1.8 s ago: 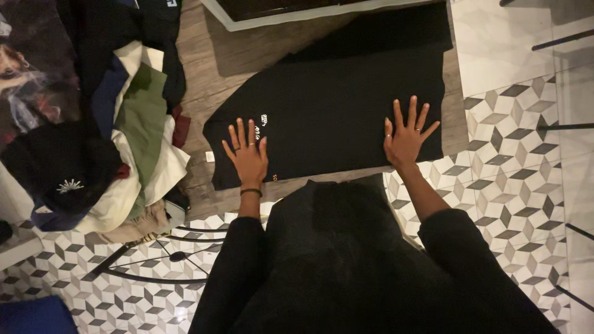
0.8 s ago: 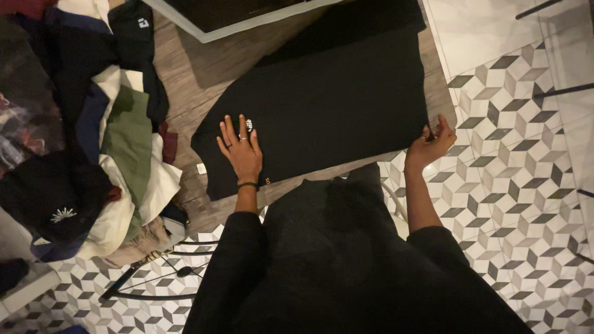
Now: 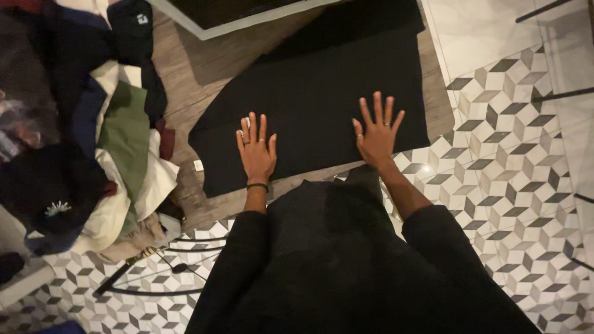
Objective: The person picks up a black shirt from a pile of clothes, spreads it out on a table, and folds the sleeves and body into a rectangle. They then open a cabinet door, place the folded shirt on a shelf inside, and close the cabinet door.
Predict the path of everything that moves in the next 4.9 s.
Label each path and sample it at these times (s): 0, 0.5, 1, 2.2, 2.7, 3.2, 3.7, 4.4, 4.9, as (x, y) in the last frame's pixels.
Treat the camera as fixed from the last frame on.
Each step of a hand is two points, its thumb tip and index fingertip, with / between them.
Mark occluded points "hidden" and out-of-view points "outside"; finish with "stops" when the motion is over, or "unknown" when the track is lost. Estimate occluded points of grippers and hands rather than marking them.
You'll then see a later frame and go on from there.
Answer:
black long-sleeved shirt: (317, 104) (317, 104) (317, 104) (317, 100) (323, 85) (326, 88) (313, 86) (291, 91) (291, 95)
left hand: (275, 134)/(263, 114) (238, 152)/(220, 136) (236, 145)/(225, 131) (331, 91)/(335, 64) (366, 62)/(361, 59) (280, 15)/(279, 19) outside (213, 91)/(226, 87) (218, 78)/(239, 77)
right hand: (355, 121)/(362, 99) (380, 120)/(391, 99) (372, 110)/(376, 90) (412, 36)/(422, 33) (422, 4)/(413, 2) (368, 73)/(370, 68) (372, 73)/(370, 59) (287, 25)/(270, 27) (288, 37)/(271, 37)

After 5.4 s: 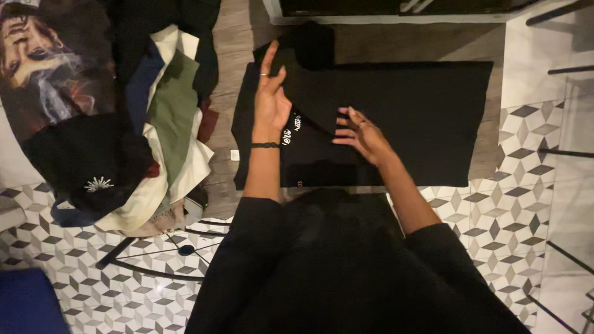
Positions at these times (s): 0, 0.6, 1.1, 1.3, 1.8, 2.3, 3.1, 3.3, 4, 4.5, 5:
black long-sleeved shirt: (357, 116) (354, 114) (357, 128) (365, 139) (362, 147) (364, 159) (367, 165) (366, 164) (358, 162) (346, 148) (346, 151)
left hand: (284, 74)/(274, 46) (312, 102)/(292, 75) (311, 108)/(272, 68) (313, 185)/(274, 156) (327, 216)/(296, 197) (343, 265)/(308, 239) (303, 265)/(275, 241) (302, 266)/(276, 243) (307, 208)/(299, 170) (284, 168)/(269, 148) (277, 168)/(266, 159)
right hand: (353, 111)/(341, 112) (445, 81)/(454, 49) (468, 82)/(467, 75) (474, 114)/(474, 107) (472, 128)/(466, 118) (479, 132)/(471, 121) (473, 144)/(469, 137) (468, 151)/(465, 139) (356, 213)/(351, 176) (423, 153)/(398, 149) (411, 139)/(424, 140)

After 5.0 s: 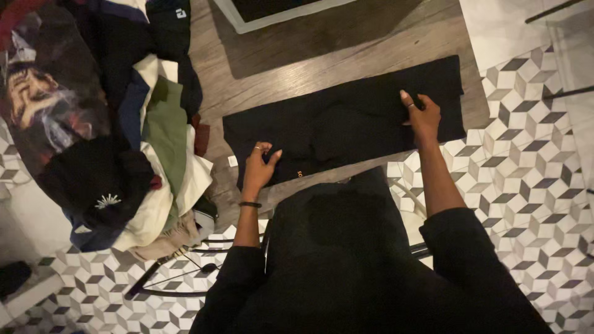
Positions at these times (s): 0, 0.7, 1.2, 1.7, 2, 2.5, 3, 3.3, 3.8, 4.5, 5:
black long-sleeved shirt: (343, 122) (342, 118) (340, 117) (341, 118) (339, 116) (343, 114) (346, 117) (347, 118) (358, 120) (340, 136) (343, 117)
left hand: (281, 152)/(269, 147) (268, 115)/(262, 116) (269, 113)/(260, 114) (260, 108)/(255, 109) (259, 103)/(255, 104) (249, 104)/(245, 105) (329, 121)/(319, 99) (319, 122)/(314, 101) (354, 108)/(343, 87) (420, 116)/(427, 90) (415, 87)/(444, 67)
right hand: (403, 95)/(419, 96) (410, 90)/(419, 88) (416, 83)/(426, 84) (425, 81)/(434, 83) (427, 82)/(433, 86) (436, 76)/(448, 72) (339, 123)/(341, 98) (391, 105)/(400, 82) (391, 120)/(396, 97) (412, 138)/(432, 109) (429, 130)/(465, 123)

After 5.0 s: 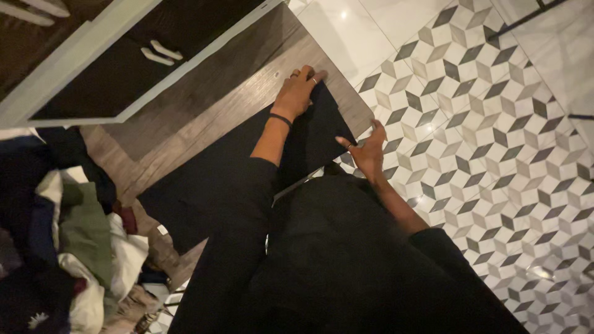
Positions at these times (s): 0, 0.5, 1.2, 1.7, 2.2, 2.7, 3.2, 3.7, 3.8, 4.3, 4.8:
black long-sleeved shirt: (246, 162) (260, 155) (250, 162) (248, 164) (240, 173) (224, 182) (233, 178) (237, 176) (235, 177) (237, 183) (238, 184)
left hand: (310, 101)/(326, 72) (309, 98)/(316, 81) (258, 118)/(268, 112) (256, 119)/(264, 115) (287, 123)/(296, 106) (261, 146)/(250, 143) (245, 152)/(236, 148) (242, 154)/(233, 149) (240, 155)/(233, 150) (275, 150)/(280, 131) (272, 146)/(268, 123)
right hand: (340, 138)/(376, 117) (339, 144)/(350, 141) (307, 177)/(302, 169) (297, 180)/(301, 174) (305, 158)/(322, 141) (283, 192)/(279, 177) (275, 200)/(262, 184) (272, 201)/(257, 185) (271, 200)/(257, 184) (274, 176)/(277, 154) (274, 186)/(280, 162)

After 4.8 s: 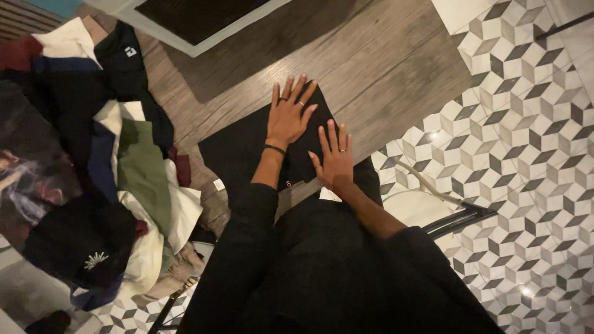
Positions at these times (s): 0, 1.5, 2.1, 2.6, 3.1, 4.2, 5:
black long-sleeved shirt: (274, 146) (274, 126) (285, 114) (289, 110) (291, 105) (288, 106) (287, 114)
left hand: (317, 110)/(317, 85) (316, 116)/(296, 106) (295, 137)/(271, 140) (294, 147)/(282, 152) (290, 150)/(283, 150) (275, 155)/(278, 151) (326, 149)/(299, 136)
right hand: (311, 152)/(322, 127) (315, 107)/(302, 91) (323, 107)/(318, 91) (320, 99)/(314, 77) (325, 89)/(327, 75) (327, 71)/(328, 68) (332, 123)/(311, 111)

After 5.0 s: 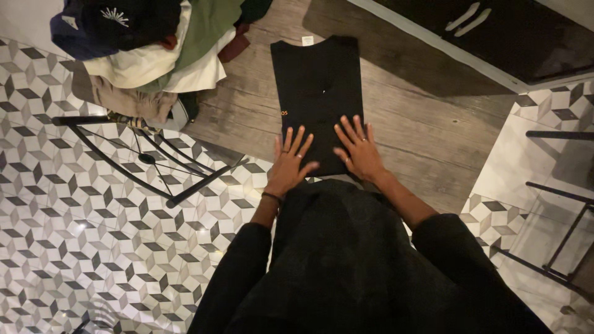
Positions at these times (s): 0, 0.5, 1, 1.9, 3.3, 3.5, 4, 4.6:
black long-sleeved shirt: (320, 107) (323, 110) (326, 124) (325, 109) (323, 101) (324, 105) (322, 108) (330, 94)
left hand: (317, 157)/(312, 129) (295, 182)/(309, 154) (295, 179)/(302, 165) (294, 109)/(293, 96) (318, 93)/(311, 68) (303, 86)/(296, 65) (300, 89)/(287, 68) (292, 129)/(293, 118)
right hand: (337, 148)/(335, 125) (356, 177)/(341, 152) (368, 182)/(351, 166) (353, 106)/(351, 99) (335, 92)/(342, 72) (349, 98)/(358, 78) (344, 91)/(368, 80) (369, 141)/(365, 123)

